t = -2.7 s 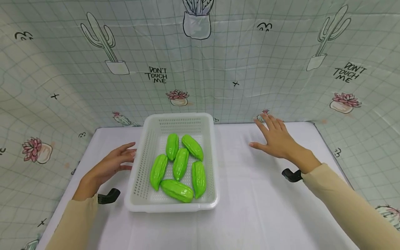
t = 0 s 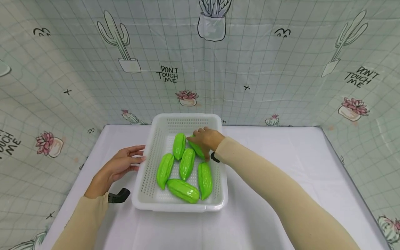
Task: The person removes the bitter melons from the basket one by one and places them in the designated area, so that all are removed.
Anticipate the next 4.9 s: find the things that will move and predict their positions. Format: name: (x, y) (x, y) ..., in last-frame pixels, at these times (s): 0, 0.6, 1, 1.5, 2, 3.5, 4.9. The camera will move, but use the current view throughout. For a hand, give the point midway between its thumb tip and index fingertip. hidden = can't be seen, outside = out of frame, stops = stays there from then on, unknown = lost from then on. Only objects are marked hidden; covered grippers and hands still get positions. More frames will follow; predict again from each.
green bitter melon: (198, 148) (197, 147) (198, 140) (220, 126) (245, 132) (263, 147) (261, 146)
right hand: (199, 150) (198, 148) (199, 139) (218, 126) (243, 132) (261, 145) (212, 151)

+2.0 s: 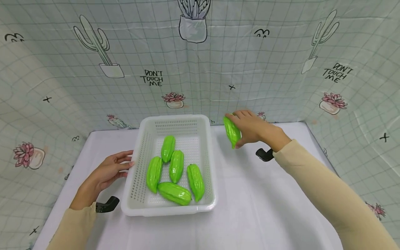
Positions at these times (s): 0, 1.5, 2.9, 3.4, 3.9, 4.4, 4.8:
green bitter melon: (232, 131) (250, 145) stops
right hand: (231, 131) (249, 143) (200, 152) (189, 165) (184, 172) (183, 174) (187, 179)

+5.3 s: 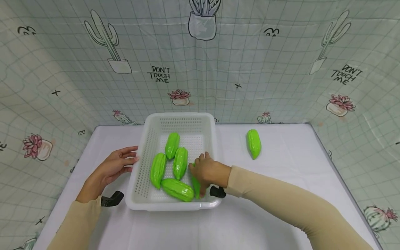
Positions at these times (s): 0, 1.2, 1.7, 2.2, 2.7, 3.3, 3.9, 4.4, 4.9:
green bitter melon: (197, 181) (199, 169) (216, 152) (251, 141) (269, 141) (271, 144) (267, 144) stops
right hand: (197, 180) (197, 167) (215, 153) (248, 141) (266, 140) (268, 144) (266, 144) (265, 142) (249, 135)

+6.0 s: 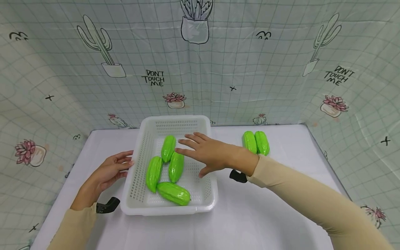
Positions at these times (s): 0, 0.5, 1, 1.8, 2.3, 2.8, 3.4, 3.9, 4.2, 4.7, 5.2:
green bitter melon: (174, 194) (174, 194) (174, 194) (174, 194) (174, 194) (175, 185) (190, 165) (215, 151) (232, 145) (254, 141) (274, 140)
right hand: (190, 164) (177, 179) (175, 191) (176, 198) (176, 197) (178, 188) (192, 170) (216, 155) (232, 149) (254, 143) (271, 141)

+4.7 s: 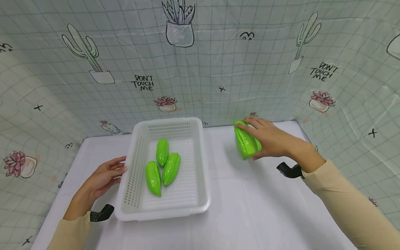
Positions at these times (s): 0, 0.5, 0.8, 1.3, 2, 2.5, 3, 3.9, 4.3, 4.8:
green bitter melon: (245, 140) (264, 138) (270, 139) (271, 143) (269, 144) stops
right hand: (245, 142) (262, 139) (267, 140) (268, 142) (266, 143) (266, 144) (265, 144) (251, 136) (236, 136) (214, 141)

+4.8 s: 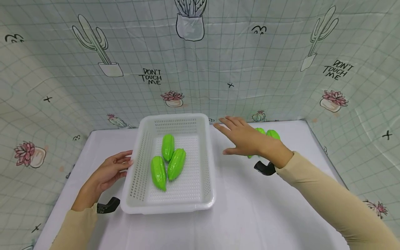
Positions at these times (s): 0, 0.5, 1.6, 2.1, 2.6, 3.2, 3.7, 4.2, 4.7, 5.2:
green bitter melon: (176, 164) (176, 164) (176, 164) (175, 165) (175, 165) (175, 165) (175, 168) (180, 165) (187, 152) (203, 144)
right hand: (220, 138) (200, 145) (177, 153) (175, 156) (175, 160) (176, 165) (176, 168) (180, 162) (187, 153) (203, 146)

